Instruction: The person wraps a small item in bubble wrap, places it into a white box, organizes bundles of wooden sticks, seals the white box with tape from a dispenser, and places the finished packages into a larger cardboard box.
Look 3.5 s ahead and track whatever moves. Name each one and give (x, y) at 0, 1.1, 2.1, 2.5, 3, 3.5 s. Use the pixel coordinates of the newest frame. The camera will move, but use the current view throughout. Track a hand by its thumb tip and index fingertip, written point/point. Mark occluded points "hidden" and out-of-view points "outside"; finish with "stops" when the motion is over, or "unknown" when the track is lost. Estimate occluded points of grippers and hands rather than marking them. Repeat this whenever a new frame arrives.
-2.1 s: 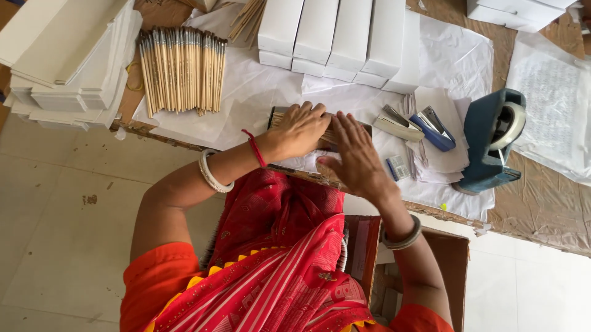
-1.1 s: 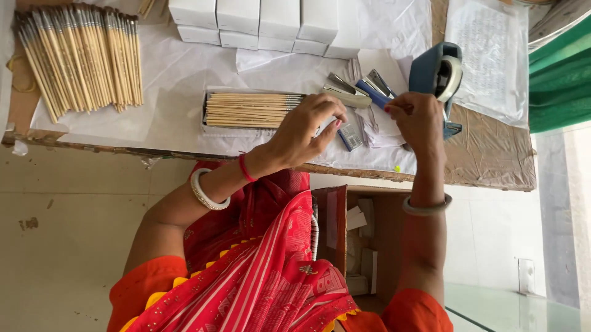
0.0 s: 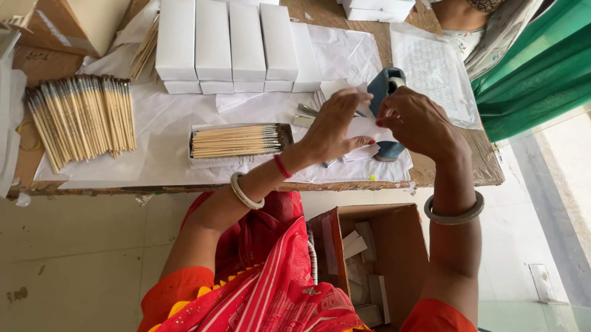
long white cardboard box: (241, 143) (241, 143) (243, 163) (247, 187) (238, 155) (249, 149)
small bundle of wooden paintbrushes: (236, 141) hidden hidden hidden hidden (246, 155)
white paper slip: (366, 129) (241, 139) (243, 161) (250, 185) (239, 150) hidden
clear bubble wrap sheet: (231, 165) (231, 165) (238, 182) (242, 207) (241, 180) (245, 142)
left hand: (372, 135)/(367, 104) (283, 158)/(256, 124) (197, 185)/(217, 148) (189, 204)/(218, 170) (208, 171)/(217, 138) (215, 144)/(209, 140)
right hand: (389, 120)/(386, 119) (282, 124)/(290, 119) (306, 177)/(277, 146) (322, 207)/(293, 171) (301, 167)/(278, 143) (289, 142)/(292, 140)

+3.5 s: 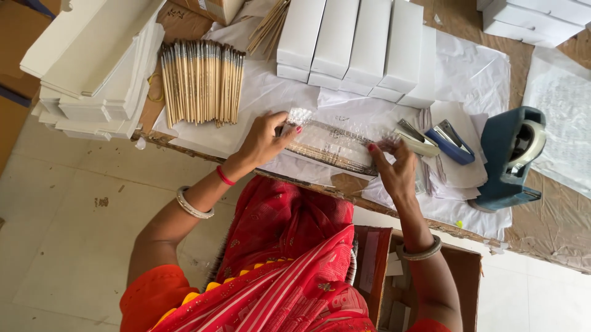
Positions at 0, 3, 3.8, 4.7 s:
long white cardboard box: (332, 148) (299, 121) (356, 168) (351, 183)
clear bubble wrap sheet: (332, 140) (269, 101) hidden hidden
left hand: (298, 133)/(293, 127) (272, 118)/(294, 95) (319, 179)/(322, 167) (295, 184)/(297, 176)
right hand: (370, 150)/(373, 148) (432, 322)/(451, 325) (383, 178)/(386, 165) (339, 207)/(339, 167)

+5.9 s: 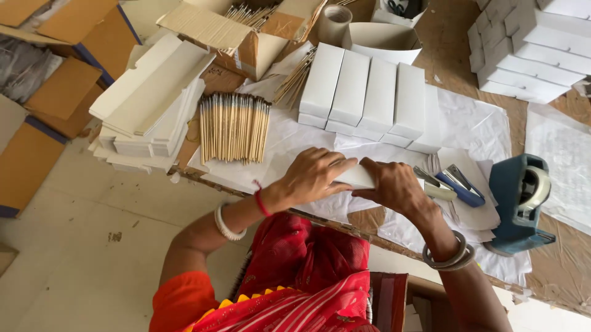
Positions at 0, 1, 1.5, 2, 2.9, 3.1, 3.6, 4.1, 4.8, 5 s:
long white cardboard box: (353, 175) (371, 198) (372, 197) (373, 198) (369, 197) stops
strip of clear tape: hidden hidden hidden hidden (532, 225) (535, 225) (541, 233) (533, 237) (506, 275) (452, 273)
left hand: (344, 194)/(345, 163) (348, 201)/(348, 195) (350, 200)/(349, 194) (351, 201)/(351, 195) (347, 200)/(347, 192) (347, 200)/(347, 192) (345, 200)/(345, 193) stops
right hand: (352, 194)/(360, 165) (546, 217)/(534, 223) (531, 216)/(530, 222) (562, 219)/(555, 221) (541, 245)/(545, 251) (543, 246)/(544, 245) (554, 242)/(554, 251) (535, 241)/(534, 253) (506, 275)/(509, 280) (448, 273)/(446, 277)

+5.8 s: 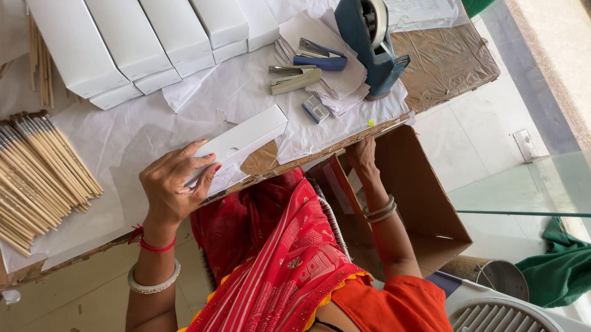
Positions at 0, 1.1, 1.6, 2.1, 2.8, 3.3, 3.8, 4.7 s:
long white cardboard box: (235, 145) (236, 143) (231, 142) (226, 146) (217, 150) (215, 146) (165, 150) (173, 146)
left hand: (216, 162)/(209, 157) (215, 162)/(210, 157) (211, 162)/(206, 157) (207, 164)/(198, 162) (197, 173)/(201, 152) (186, 191)/(135, 137) (167, 155)/(164, 150) (183, 151)/(170, 130)
right hand: (353, 138)/(358, 141) (436, 72)/(438, 63) (409, 53)/(405, 59) (402, 73)/(399, 74) (252, 148)/(219, 171) (276, 144)/(273, 109) (411, 54)/(415, 41) (403, 82)/(398, 84)

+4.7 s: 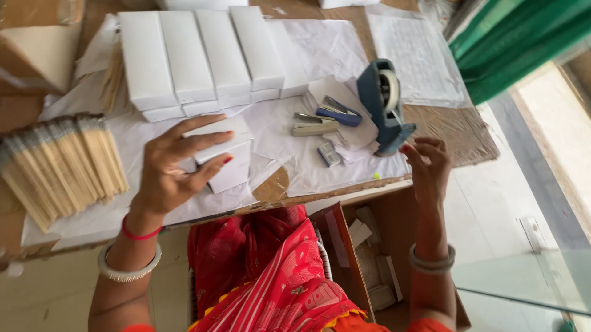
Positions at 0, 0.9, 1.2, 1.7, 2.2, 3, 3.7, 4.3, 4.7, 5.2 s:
long white cardboard box: (224, 152) (222, 154) (202, 132) (260, 157) (258, 160) (253, 169) (196, 156) (206, 153) (200, 154) (213, 174)
left hand: (229, 159)/(227, 139) (227, 187)/(237, 167) (208, 174)/(141, 114) (237, 174)/(241, 163) (239, 175)/(235, 164) (226, 186)/(239, 169) (189, 180)/(162, 132) (214, 158)/(203, 149) (205, 158)/(194, 147) (217, 190)/(211, 186)
right hand: (409, 146)/(405, 148) (303, 154)/(242, 178) (359, 157)/(352, 145) (409, 111)/(403, 114) (409, 131)/(407, 132) (281, 168)/(244, 183) (265, 183)/(269, 161) (410, 117)/(404, 122) (404, 134)/(402, 138) (318, 207)/(278, 210)

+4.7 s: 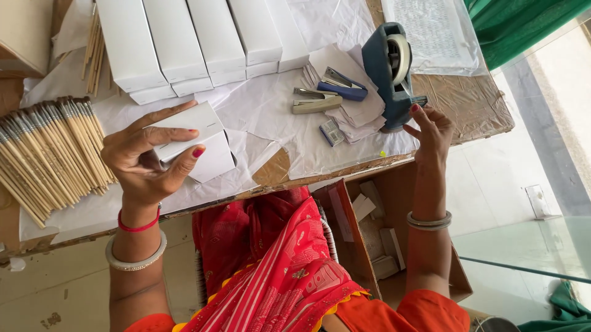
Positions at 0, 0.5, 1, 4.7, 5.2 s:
long white cardboard box: (198, 140) (213, 161) (202, 173) hidden hidden
left hand: (204, 144)/(190, 133) (219, 177)/(212, 174) (220, 190)/(217, 182) (381, 319)/(382, 329) (375, 321)/outside
right hand: (418, 107)/(415, 111) (327, 192)/(284, 195) (281, 166)/(224, 187) unknown

